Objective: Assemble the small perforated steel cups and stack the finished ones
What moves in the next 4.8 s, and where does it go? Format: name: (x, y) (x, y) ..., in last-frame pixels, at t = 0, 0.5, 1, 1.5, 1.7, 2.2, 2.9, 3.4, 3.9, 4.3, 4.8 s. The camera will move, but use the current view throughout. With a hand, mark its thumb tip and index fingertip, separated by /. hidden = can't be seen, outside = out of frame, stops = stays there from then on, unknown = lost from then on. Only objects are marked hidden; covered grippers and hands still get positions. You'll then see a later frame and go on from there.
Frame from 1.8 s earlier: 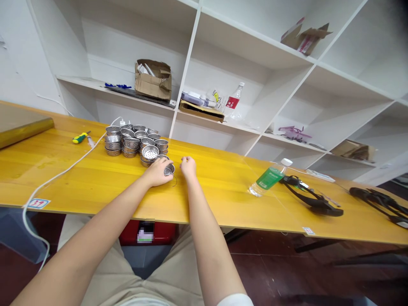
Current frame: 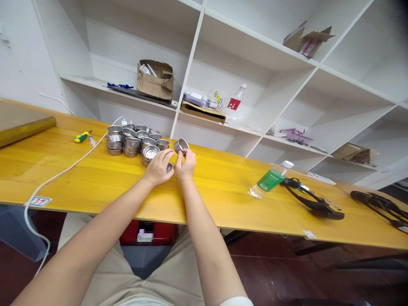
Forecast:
small perforated steel cup: (168, 176) (168, 176) (168, 176) (168, 176) (168, 176) (168, 176) (168, 176) (168, 176) (168, 176) (168, 176) (163, 169)
small perforated steel cup: (181, 147) (165, 150) (170, 159) (169, 158) (169, 158) (169, 160) (168, 160) (167, 164) (168, 165) (165, 166) (164, 163)
left hand: (173, 167)/(176, 153) (164, 156)/(164, 142) (168, 162)/(170, 148) (171, 167)/(173, 150) (171, 168)/(173, 150) (171, 168)/(173, 150) (175, 166)/(169, 153) (172, 169)/(173, 158) (174, 170)/(175, 158) (149, 152)/(151, 147) (150, 156)/(150, 153)
right hand: (180, 152)/(179, 151) (162, 160)/(160, 159) (164, 158)/(170, 165) (168, 154)/(175, 165) (169, 154)/(176, 165) (170, 154)/(177, 164) (202, 146)/(195, 156) (185, 160)/(181, 163) (178, 172)/(178, 172) (175, 156)/(173, 158) (159, 176)/(166, 153)

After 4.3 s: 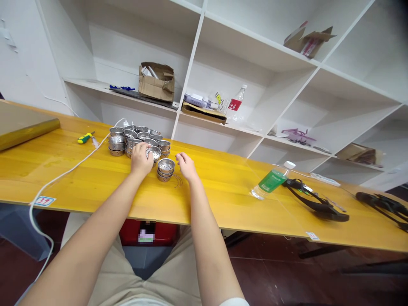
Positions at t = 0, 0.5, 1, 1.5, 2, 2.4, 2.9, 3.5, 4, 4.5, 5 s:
small perforated steel cup: (166, 176) (164, 169) (175, 163) (181, 162) (181, 161) (180, 161) (176, 163) hidden hidden hidden hidden
small perforated steel cup: (166, 172) (164, 167) (174, 161) (181, 159) (180, 159) (180, 158) (176, 161) hidden hidden hidden hidden
small perforated steel cup: (166, 167) (164, 163) (175, 157) (182, 155) (181, 156) (180, 155) (176, 157) (167, 162) stops
stack of perforated steel cups: (153, 155) (153, 154) (153, 154) (153, 155) (150, 156) (150, 155) (140, 155) stops
left hand: (150, 153)/(152, 148) (151, 157)/(151, 153) (153, 158)/(151, 153) (156, 161)/(152, 153) (169, 169)/(173, 162) (170, 170)/(167, 162) (165, 167)/(162, 157) (172, 170)/(166, 153) stops
right hand: (176, 157)/(174, 158) (160, 177)/(167, 154) (169, 167)/(180, 152) (179, 166)/(189, 154) (175, 165)/(189, 152) (174, 165)/(182, 155) (171, 169)/(176, 160) (174, 174)/(177, 172) (180, 179)/(180, 179) (179, 178)/(179, 179) (176, 176)/(179, 179)

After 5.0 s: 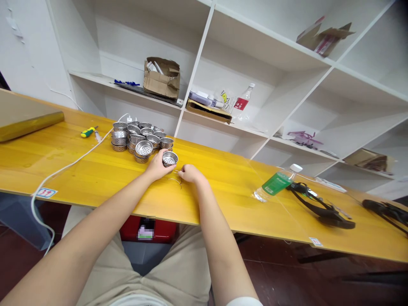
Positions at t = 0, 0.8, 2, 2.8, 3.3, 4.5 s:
small perforated steel cup: (169, 159) (170, 160) (171, 161) (178, 156) hidden (211, 169)
thin wire handle: (178, 173) (187, 159) (176, 159) (179, 156) hidden hidden
right hand: (178, 173)/(181, 177) (187, 151)/(187, 153) (178, 159)/(172, 159) (183, 158)/(182, 159) unknown

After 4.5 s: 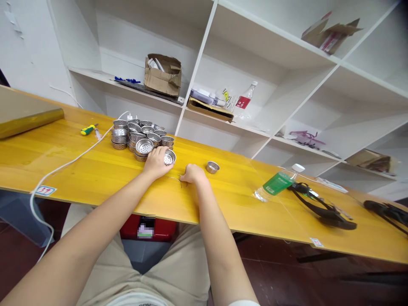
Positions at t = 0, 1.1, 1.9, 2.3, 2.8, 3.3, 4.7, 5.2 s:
thin wire handle: (180, 178) (178, 157) (177, 158) (175, 159) (175, 159) (175, 158) hidden hidden
left hand: (172, 163)/(169, 149) (175, 168)/(175, 151) (173, 167)/(175, 151) (177, 169)/(177, 151) (176, 169)/(177, 152) (174, 167)/(176, 153) (175, 168)/(176, 159) (175, 168)/(176, 159)
right hand: (181, 178)/(185, 174) (179, 157)/(177, 153) (178, 159)/(175, 156) (178, 159)/(172, 157) (177, 160)/(172, 156) (178, 157)/(178, 155) unknown

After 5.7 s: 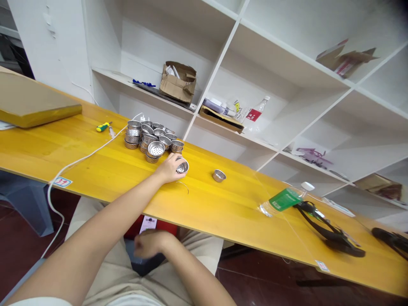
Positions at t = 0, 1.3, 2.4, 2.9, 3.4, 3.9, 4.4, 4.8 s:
small perforated steel cup: (182, 167) (201, 166) (206, 169) stops
thin wire handle: (187, 189) (187, 189) (187, 189) hidden hidden hidden hidden (192, 160)
left hand: (184, 172)/(186, 164) (179, 170)/(181, 159) (178, 170)/(177, 159) stops
right hand: (137, 259)/(138, 259) (205, 167)/(208, 165) (180, 183)/(181, 180) (184, 175)/(183, 178) (185, 171)/(184, 172) (185, 175)/(187, 173) (185, 170)/(186, 171) (190, 160)/(189, 156)

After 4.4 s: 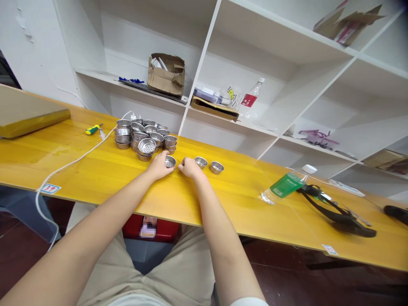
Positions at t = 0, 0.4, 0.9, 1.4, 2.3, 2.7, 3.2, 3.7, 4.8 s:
small perforated steel cup: (170, 162) (170, 161) (171, 162) (172, 164) (170, 159) (170, 160) (171, 159) (182, 154) (200, 156)
thin wire handle: hidden (185, 155) (181, 158) (178, 157) (173, 158) (172, 158) (175, 158) hidden hidden
right hand: (180, 166)/(181, 167) (184, 155)/(183, 152) (182, 151)/(180, 154) (179, 154)/(177, 152) (176, 158)/(171, 156) (175, 158)/(169, 158) (174, 159)/(175, 156) (188, 154)/(186, 158) (193, 160)/(197, 161)

